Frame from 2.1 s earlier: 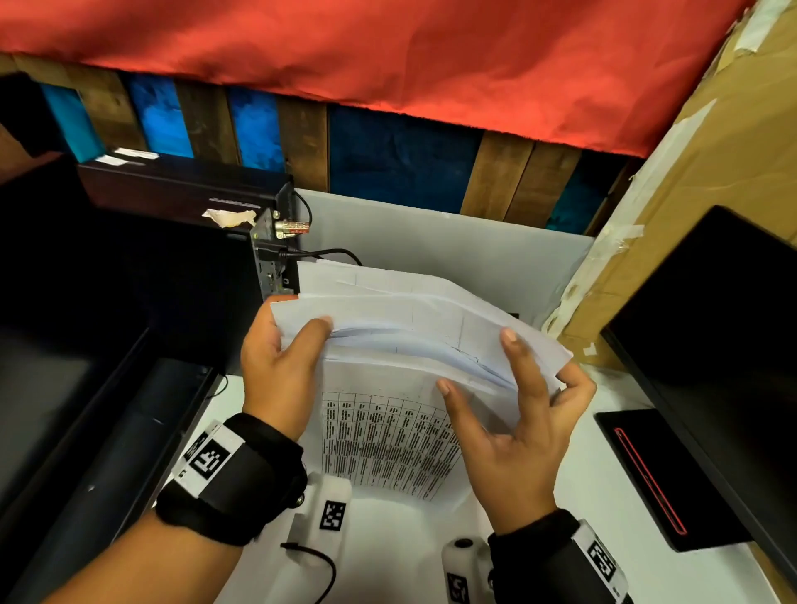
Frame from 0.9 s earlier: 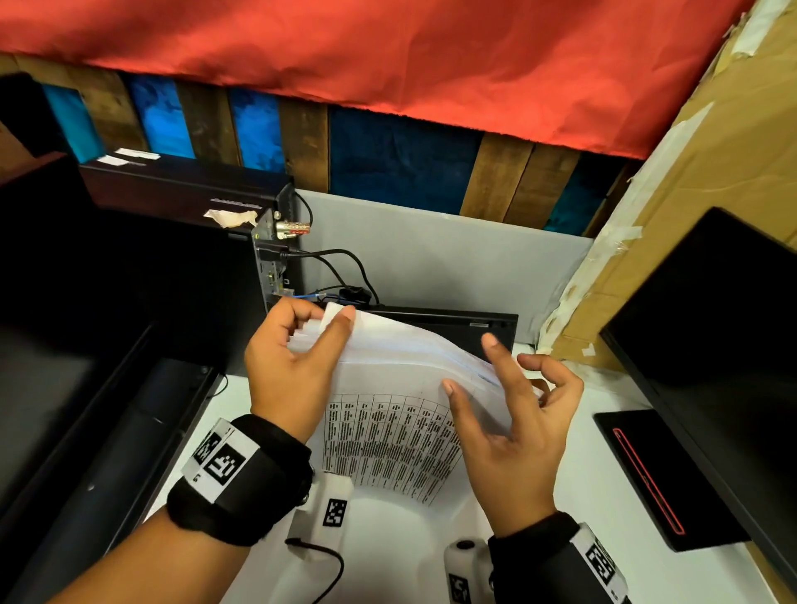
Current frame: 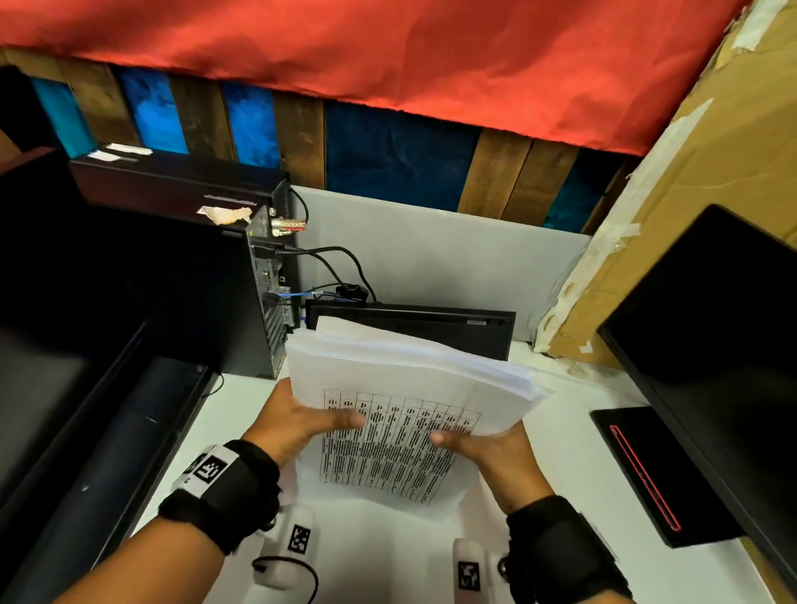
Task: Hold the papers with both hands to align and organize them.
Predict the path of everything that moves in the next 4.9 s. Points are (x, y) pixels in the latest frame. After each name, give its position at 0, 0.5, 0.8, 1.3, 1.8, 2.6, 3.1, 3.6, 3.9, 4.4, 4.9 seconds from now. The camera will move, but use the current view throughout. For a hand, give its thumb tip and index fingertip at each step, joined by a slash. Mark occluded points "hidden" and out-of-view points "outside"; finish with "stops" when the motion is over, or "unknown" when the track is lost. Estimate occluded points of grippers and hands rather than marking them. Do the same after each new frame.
stack of printed white papers: (398, 413) (395, 400) (392, 384) (390, 375) (392, 382) (380, 391) (371, 396) (379, 396) stops
left hand: (368, 420)/(349, 367) (364, 408)/(347, 357) (350, 398)/(343, 357) (341, 356)/(336, 329) (345, 376)/(342, 344) (343, 305)/(348, 295) (324, 298)/(297, 309) (337, 371)/(319, 325) (336, 374)/(320, 327) (346, 346)/(325, 316) (328, 309)/(327, 316)
right hand: (430, 433)/(449, 388) (430, 422)/(441, 393) (436, 416)/(446, 384) (438, 445)/(440, 413) (428, 462)/(431, 437) (426, 379)/(455, 329) (426, 376)/(453, 330) (443, 386)/(480, 343) (443, 386)/(468, 351) (436, 361)/(495, 316) (432, 378)/(460, 342)

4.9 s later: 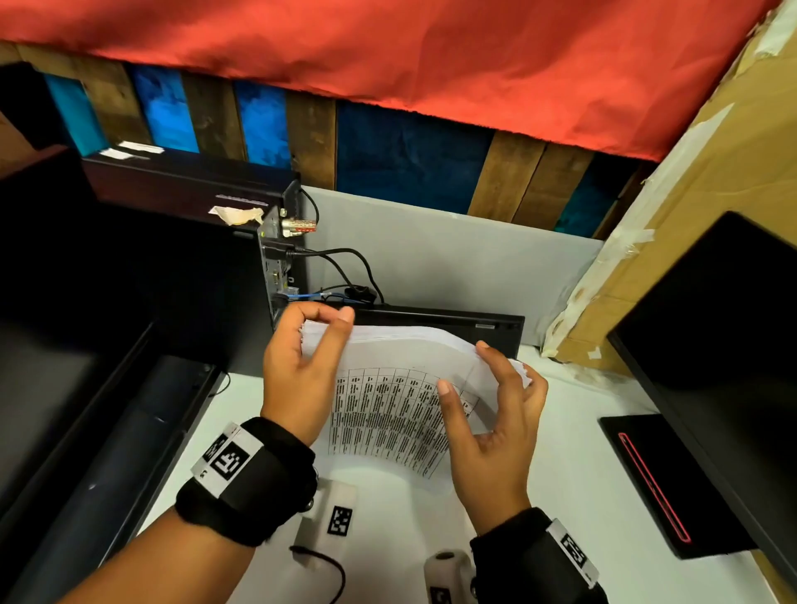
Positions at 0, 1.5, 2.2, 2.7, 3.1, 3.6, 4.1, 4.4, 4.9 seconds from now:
stack of printed white papers: (396, 405) (399, 408) (385, 407) (382, 409) (342, 421) (392, 409) (397, 407) (398, 409) (396, 415)
left hand: (341, 313)/(339, 320) (358, 392)/(351, 347) (357, 393)/(351, 350) (360, 394)/(354, 350) (355, 392)/(355, 354) (346, 385)/(331, 344) (346, 368)/(339, 331) (346, 350)/(343, 331) (355, 364)/(346, 333)
right hand: (445, 385)/(474, 349) (446, 400)/(461, 364) (419, 386)/(456, 324) (379, 406)/(406, 326) (342, 422)/(337, 331) (441, 413)/(479, 358) (440, 401)/(454, 367) (452, 396)/(464, 362) (440, 409)/(453, 371)

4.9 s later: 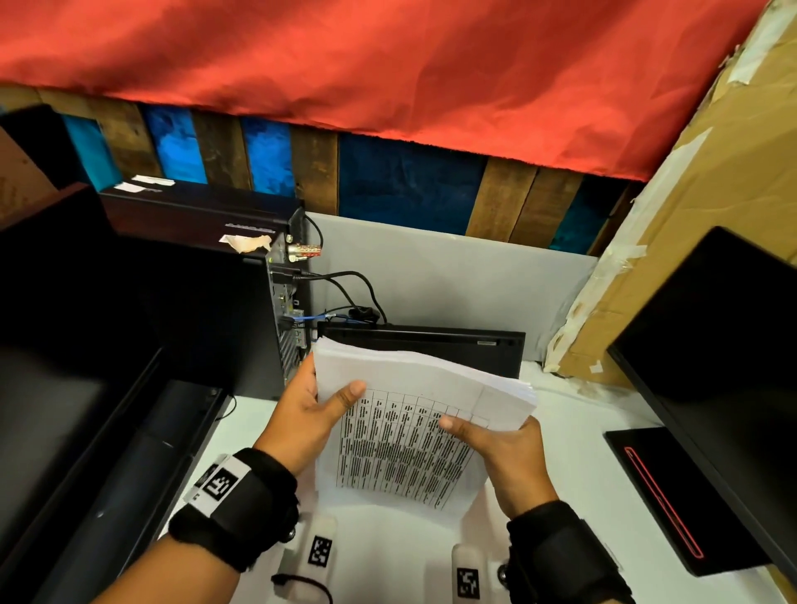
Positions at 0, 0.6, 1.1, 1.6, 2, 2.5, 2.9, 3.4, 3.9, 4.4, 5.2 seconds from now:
stack of printed white papers: (403, 433) (414, 443) (407, 409) (411, 413) (394, 447) (391, 449) (390, 451) (387, 450) (394, 450) (400, 436) (403, 451)
left hand: (362, 384)/(353, 353) (426, 403)/(428, 340) (358, 344)/(348, 346) (313, 399)/(317, 376) (306, 423)/(300, 401) (302, 393)/(306, 405) (298, 396)/(297, 404) (299, 395)/(296, 402) (329, 440)/(309, 409) (316, 435)/(314, 413) (313, 441)/(315, 418)
right hand: (447, 426)/(458, 388) (435, 452)/(448, 415) (481, 448)/(489, 422) (485, 441)/(498, 419) (472, 462)/(483, 442) (480, 461)/(498, 420) (480, 463)/(494, 426) (485, 465)/(496, 430) (489, 473)/(507, 436) (491, 447)/(498, 425) (488, 450)/(502, 431)

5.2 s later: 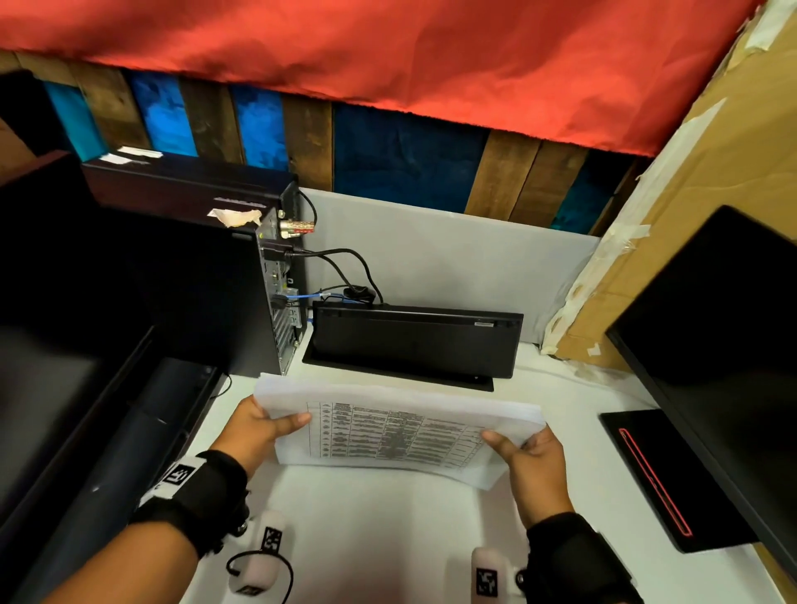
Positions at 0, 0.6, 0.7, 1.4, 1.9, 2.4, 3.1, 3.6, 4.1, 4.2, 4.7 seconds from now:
stack of printed white papers: (396, 430) (396, 444) (391, 442) (452, 431) (512, 441) (486, 416) (493, 421) (482, 416) (493, 413) (489, 410) (478, 408)
left hand: (306, 420)/(309, 397) (306, 434)/(310, 412) (301, 425)/(304, 404) (381, 359)/(342, 306) (451, 420)/(455, 405) (423, 431)/(409, 396) (429, 419)/(428, 398) (403, 459)/(400, 447) (414, 415)/(434, 400) (412, 417)/(431, 401) (398, 443)/(406, 443)
right hand: (481, 429)/(496, 411) (466, 468)/(475, 445) (483, 457)/(494, 425) (521, 423)/(514, 414) (561, 461)/(566, 432) (519, 466)/(535, 436) (535, 444)/(561, 407) (531, 450)/(541, 420) (538, 443)/(549, 412) (537, 442)/(549, 410) (519, 473)/(519, 447)

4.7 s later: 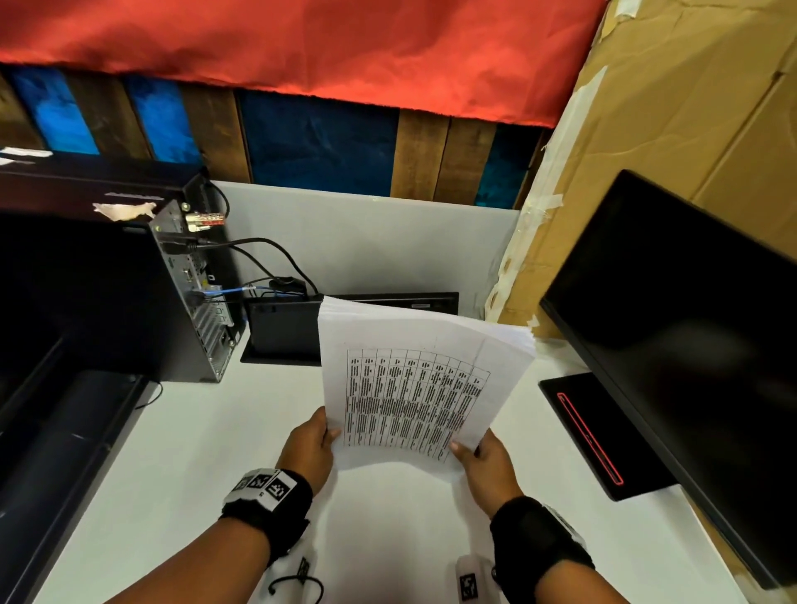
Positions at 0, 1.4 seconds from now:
stack of printed white papers: (411, 386) (506, 482)
left hand: (332, 429)/(340, 429) (440, 516)/(437, 483)
right hand: (454, 444)/(452, 419) (575, 535)/(570, 515)

